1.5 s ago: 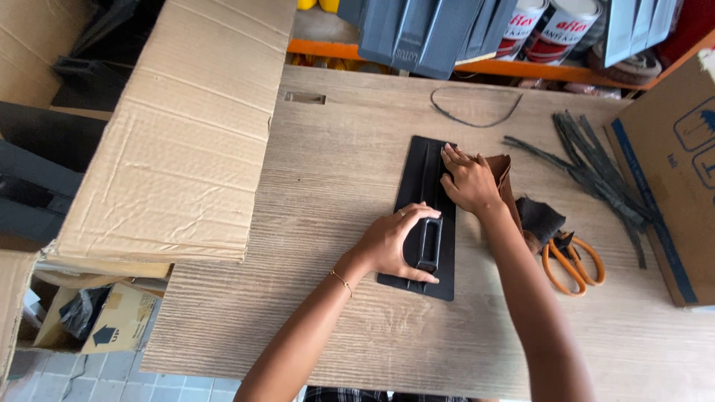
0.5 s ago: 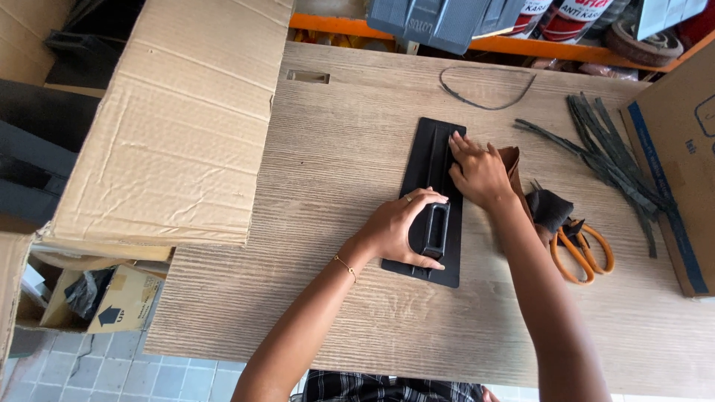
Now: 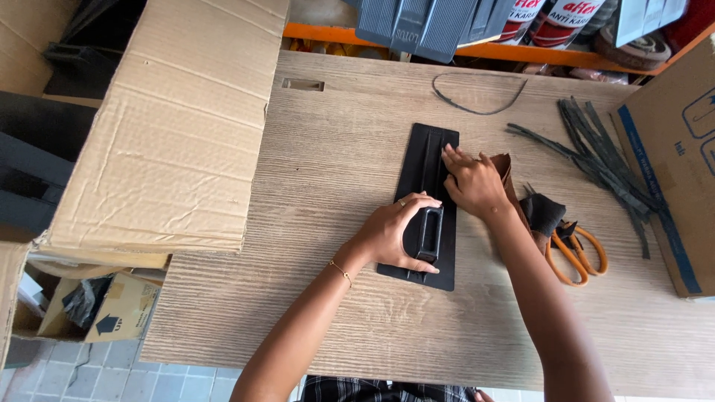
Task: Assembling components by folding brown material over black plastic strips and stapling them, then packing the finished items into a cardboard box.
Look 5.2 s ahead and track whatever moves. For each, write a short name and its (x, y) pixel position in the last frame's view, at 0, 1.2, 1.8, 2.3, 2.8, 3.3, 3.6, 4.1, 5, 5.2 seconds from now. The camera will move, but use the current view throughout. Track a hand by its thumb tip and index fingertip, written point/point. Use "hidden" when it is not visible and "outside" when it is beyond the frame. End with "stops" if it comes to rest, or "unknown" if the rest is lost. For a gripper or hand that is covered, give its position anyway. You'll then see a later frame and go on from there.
right hand: (448, 178)/(441, 155) (448, 176)/(442, 150) (449, 161)/(443, 140) (448, 170)/(441, 149) (451, 177)/(440, 157) (447, 169)/(441, 148) stops

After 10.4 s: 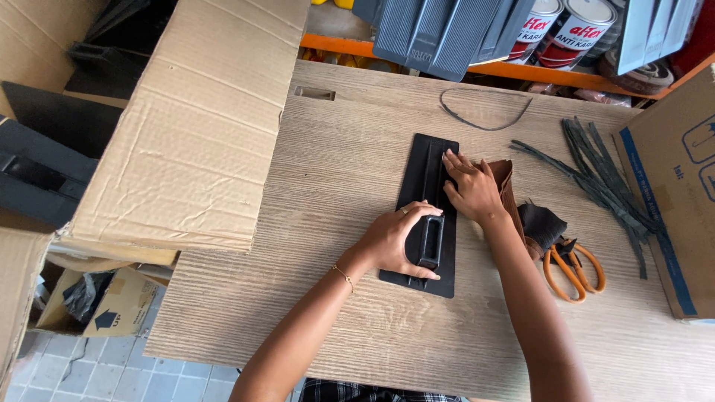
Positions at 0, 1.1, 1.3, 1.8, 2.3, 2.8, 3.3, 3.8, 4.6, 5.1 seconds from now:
right hand: (448, 184)/(443, 159) (453, 181)/(441, 160) (447, 172)/(442, 150) (444, 170)/(442, 147) (444, 173)/(443, 146) (449, 182)/(442, 156) (452, 184)/(441, 170) (448, 181)/(442, 159) (434, 183)/(430, 164) (443, 178)/(433, 159)

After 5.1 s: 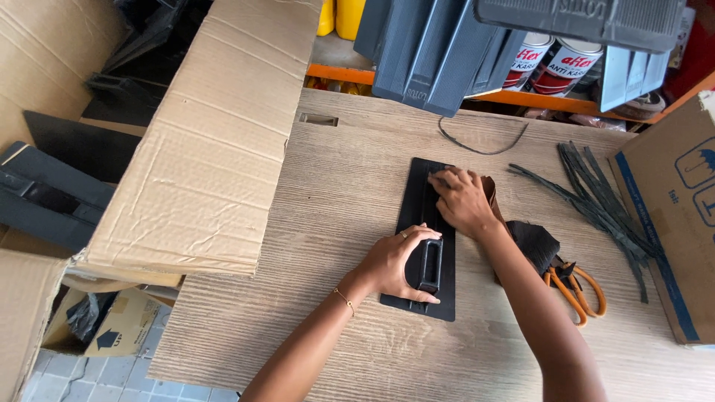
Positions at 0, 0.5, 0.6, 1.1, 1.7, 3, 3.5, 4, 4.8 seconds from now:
right hand: (440, 201)/(430, 183) (440, 218)/(428, 200) (440, 205)/(427, 183) (439, 213)/(424, 191) (437, 211)/(424, 189) (433, 190)/(426, 168) stops

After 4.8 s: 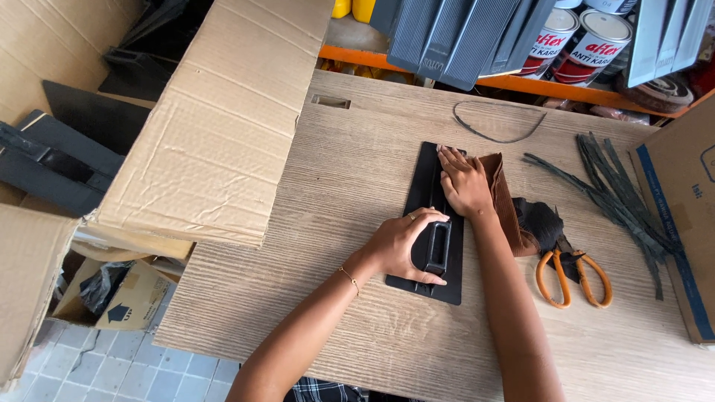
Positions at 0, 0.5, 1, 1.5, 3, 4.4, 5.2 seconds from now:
brown material sheet: (500, 197) (499, 197) (499, 197) (498, 193) (498, 191) (493, 188) (487, 173)
left hand: (439, 286)/(444, 222) (439, 287)/(444, 222) (437, 285)/(443, 221) (437, 286)/(443, 222) (436, 287)/(442, 222) (438, 285)/(430, 204) (436, 282)/(429, 203)
right hand: (443, 175)/(436, 154) (442, 175)/(435, 155) (445, 180)/(432, 163) (444, 179)/(433, 163) (445, 181)/(433, 161) (444, 185)/(430, 168) (434, 163)/(424, 141)

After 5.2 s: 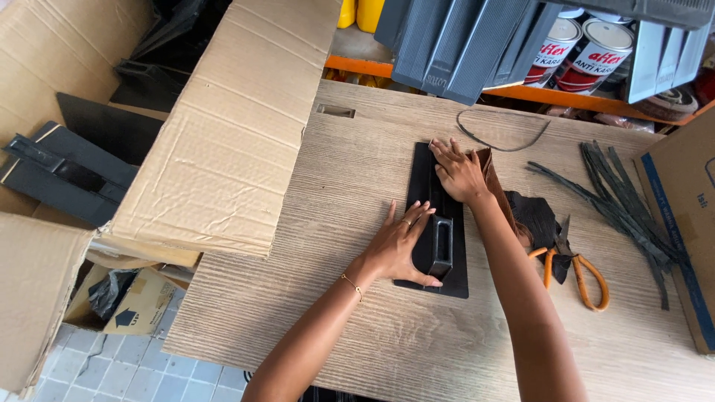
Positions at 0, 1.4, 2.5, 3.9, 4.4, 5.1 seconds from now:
brown material sheet: (490, 181) (483, 177) (491, 188) (521, 242) (527, 255) (526, 259)
left hand: (440, 290)/(433, 211) (440, 291)/(434, 212) (440, 293)/(436, 213) (441, 288)/(448, 216) stops
right hand: (438, 171)/(428, 149) (429, 169)/(417, 150) (434, 178)/(425, 159) (459, 240)/(450, 212) (467, 266)/(454, 249) (468, 259)/(452, 238)

